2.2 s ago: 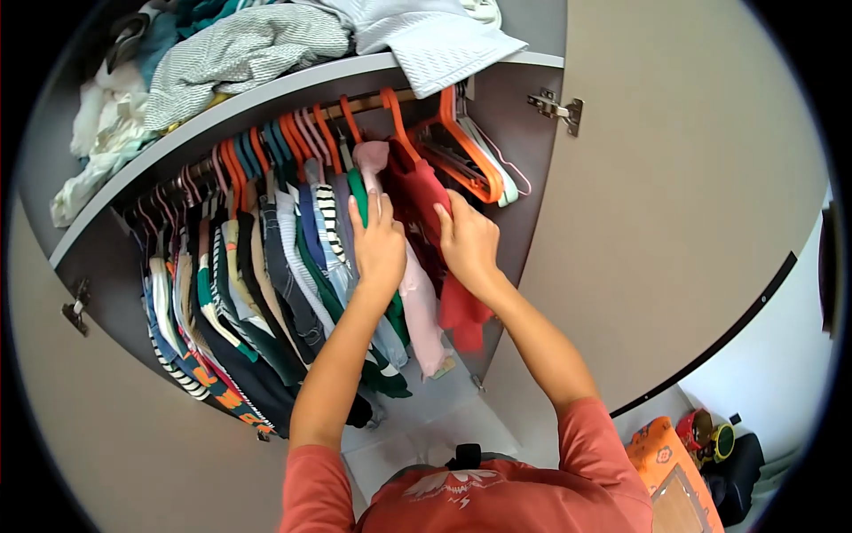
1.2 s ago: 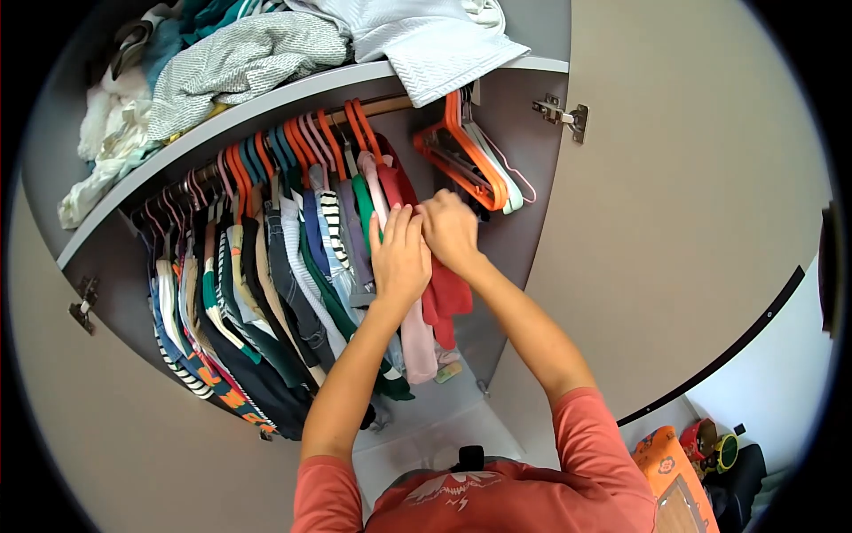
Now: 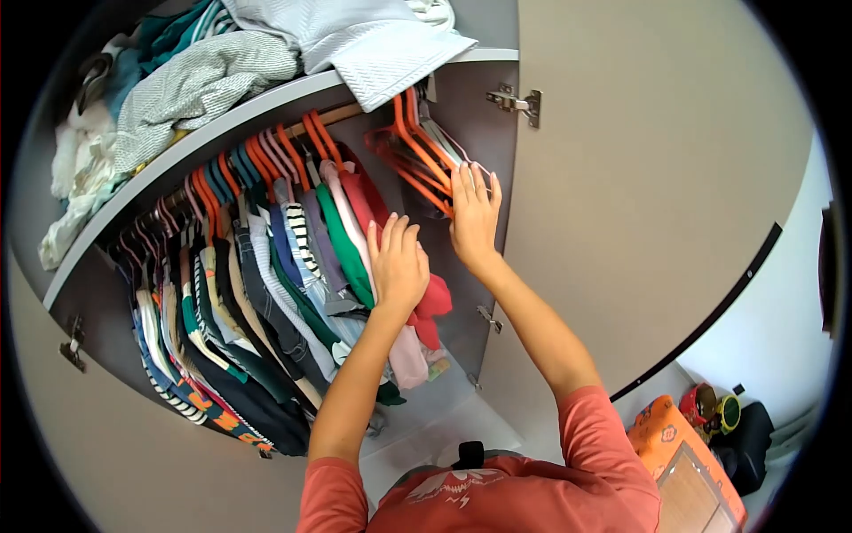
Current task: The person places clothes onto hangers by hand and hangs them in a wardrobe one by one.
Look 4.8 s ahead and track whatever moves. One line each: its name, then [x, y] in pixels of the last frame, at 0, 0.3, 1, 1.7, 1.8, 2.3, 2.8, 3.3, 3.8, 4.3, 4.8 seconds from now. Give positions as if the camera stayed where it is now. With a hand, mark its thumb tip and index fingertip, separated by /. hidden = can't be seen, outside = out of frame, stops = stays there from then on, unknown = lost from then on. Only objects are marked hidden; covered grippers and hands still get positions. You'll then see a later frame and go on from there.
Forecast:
red top: [415, 273] [375, 231] stops
orange hanger: [415, 160] [437, 256] [593, 451] outside outside outside outside outside outside outside hidden
left hand: [417, 245]/[414, 226] [435, 257]/[414, 223] [614, 449]/[610, 406] outside outside outside outside outside outside outside unknown
right hand: [464, 204]/[459, 168] [498, 313]/[497, 280] [592, 499]/[612, 484] outside outside outside outside outside outside outside unknown

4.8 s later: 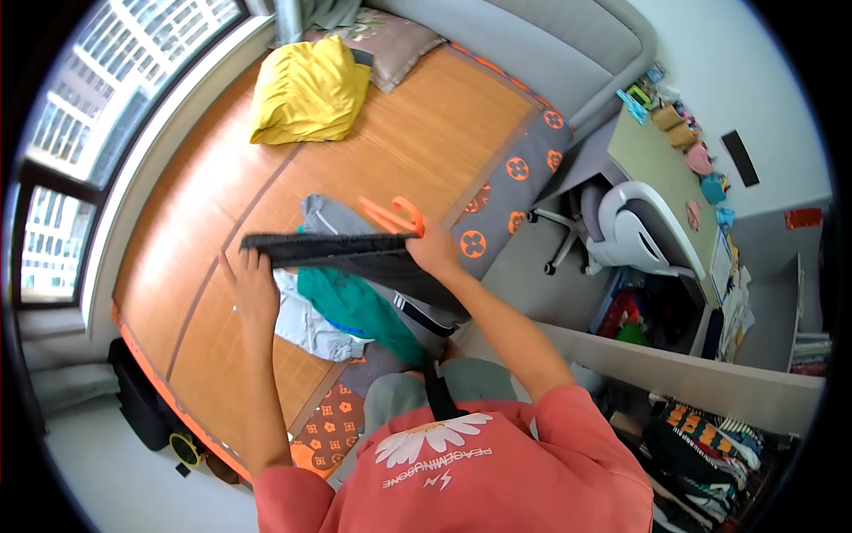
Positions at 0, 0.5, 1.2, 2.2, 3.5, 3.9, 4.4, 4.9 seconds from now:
orange hanger: [399, 221] [408, 257] [425, 286] [361, 274] [260, 434] [353, 516] outside outside
dark grey trousers: [373, 260] [401, 305] [401, 307] [379, 331] [328, 424] [398, 464] outside outside
left hand: [263, 267]/[265, 261] [346, 315]/[346, 316] [365, 310]/[359, 303] [349, 275]/[339, 281] [266, 417]/[265, 424] [344, 493]/[343, 499] outside outside
right hand: [414, 238]/[414, 224] [423, 268]/[428, 265] [420, 261]/[422, 272] [385, 271]/[384, 258] [282, 396]/[266, 400] [345, 477]/[330, 478] outside outside

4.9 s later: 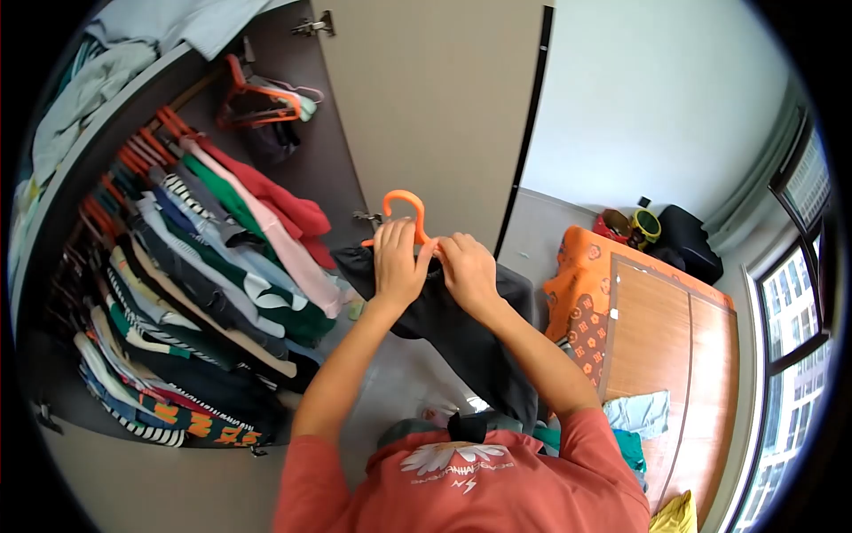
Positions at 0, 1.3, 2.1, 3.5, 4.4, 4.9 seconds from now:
orange hanger: [419, 245] [243, 92] [205, 108] [203, 108] hidden hidden
dark grey trousers: [466, 333] [323, 199] [290, 203] [309, 234] stops
orange hanger: [260, 100] [260, 100] [260, 100] [300, 142] [614, 336] [662, 431]
left hand: [434, 239]/[418, 221] [256, 175]/[242, 179] [256, 163]/[249, 164] [299, 147]/[285, 133] [630, 329]/[630, 296] [663, 440]/[672, 429]
right hand: [437, 252]/[440, 244] [290, 123]/[289, 112] [226, 130]/[231, 129] [357, 154]/[349, 128] [613, 344]/[627, 333] [650, 441]/[650, 439]

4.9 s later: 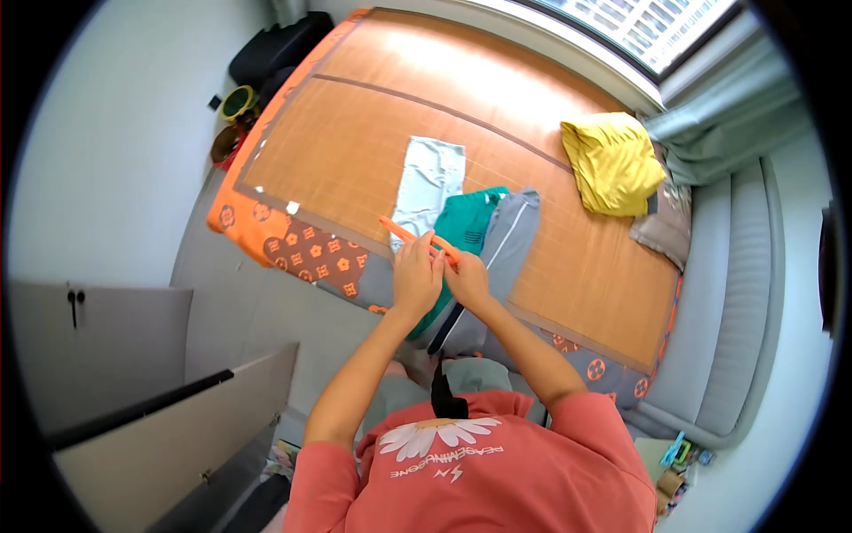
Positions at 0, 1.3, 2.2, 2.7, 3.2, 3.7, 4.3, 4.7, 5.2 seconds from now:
orange hanger: [429, 244] [531, 251] [527, 222] [518, 225] [474, 222] [329, 292] [228, 441] [208, 489] [195, 524]
green shorts: [462, 233] [460, 258] [451, 270] [452, 267] [420, 289] [342, 319] [281, 390] [263, 428] [257, 462]
left hand: [441, 255]/[431, 231] [464, 217]/[467, 210] [440, 250]/[442, 246] [457, 242]/[453, 226] [451, 241]/[440, 222] [306, 289]/[295, 277] [240, 421]/[228, 421] [215, 476]/[212, 475] [196, 514]/[187, 517]
right hand: [440, 257]/[439, 250] [532, 263]/[535, 263] [521, 232]/[524, 238] [524, 226]/[516, 229] [458, 217]/[461, 216] [343, 332]/[343, 318] [285, 411]/[280, 411] [233, 461]/[212, 454] [206, 493]/[198, 490]

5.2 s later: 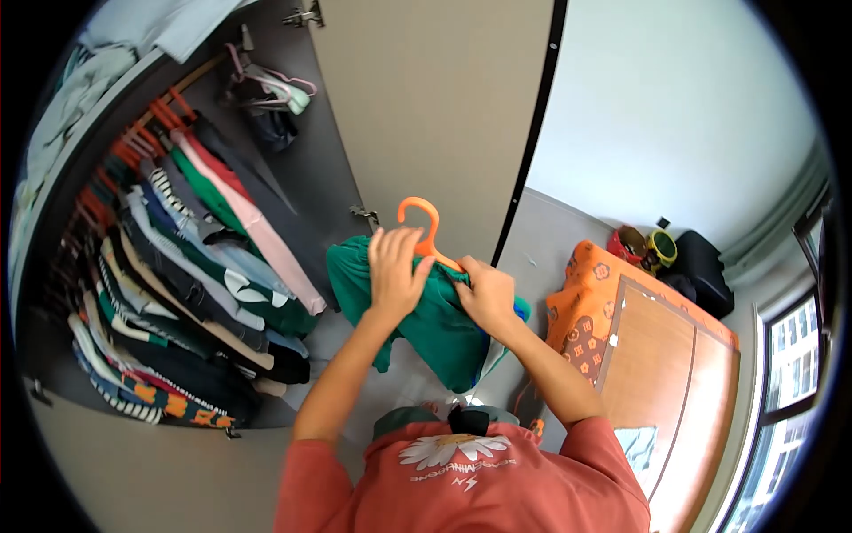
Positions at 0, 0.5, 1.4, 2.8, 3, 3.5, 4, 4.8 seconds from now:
orange hanger: [430, 253] [369, 216] [193, 89] [193, 101] [193, 101] hidden hidden hidden
green shorts: [429, 317] [404, 281] [285, 181] [286, 189] [286, 189] [286, 189] [286, 189] hidden
pale pink hanger: hidden hidden [244, 81] [236, 82] [237, 92] [404, 200] [601, 383] [599, 509]
left hand: [433, 255]/[420, 231] [361, 188]/[360, 192] [230, 172]/[225, 166] [236, 160]/[231, 145] [244, 161]/[238, 145] [395, 152]/[371, 117] [625, 380]/[636, 352] [595, 516]/[609, 518]
right hand: [457, 280]/[460, 268] [436, 273]/[438, 262] [222, 115]/[231, 112] [251, 89]/[261, 92] [264, 105]/[273, 107] [450, 254]/[456, 251] [578, 433]/[586, 435] [584, 505]/[582, 503]

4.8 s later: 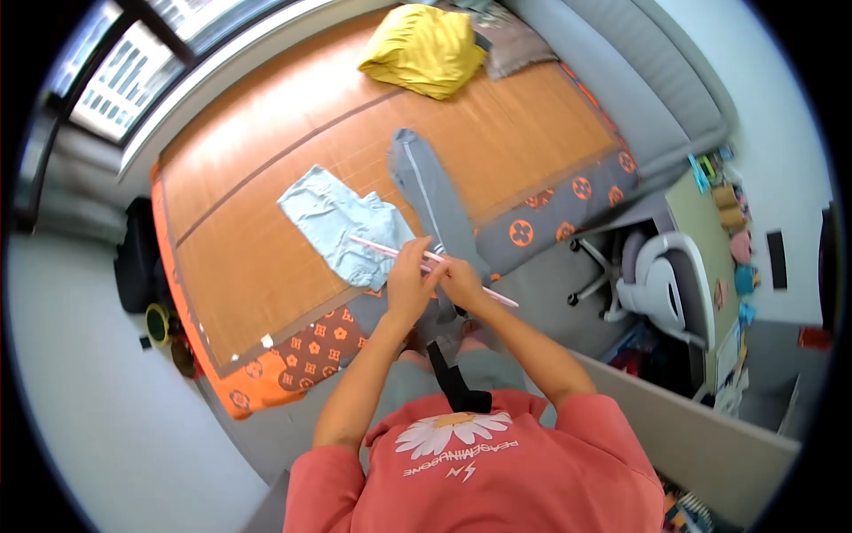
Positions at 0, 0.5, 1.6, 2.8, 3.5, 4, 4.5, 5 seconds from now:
pale pink hanger: [429, 266] [464, 251] [359, 203] [423, 216] [402, 228] [358, 242] [328, 245] [306, 282]
light blue shorts: [346, 227] [351, 230] [350, 235] [368, 259] [369, 269] [353, 281] [345, 277] [339, 271]
left hand: [440, 265]/[428, 241] [402, 276]/[406, 253] [286, 206]/[299, 207] [314, 251]/[310, 246] [388, 241]/[375, 224] [350, 244]/[328, 242] [302, 258]/[285, 257] [292, 290]/[276, 291]
right hand: [431, 264]/[428, 263] [477, 269]/[473, 262] [372, 257]/[378, 209] [440, 180]/[446, 200] [399, 213]/[413, 228] [423, 214]/[425, 211] [393, 278]/[388, 263] [413, 225]/[419, 216]

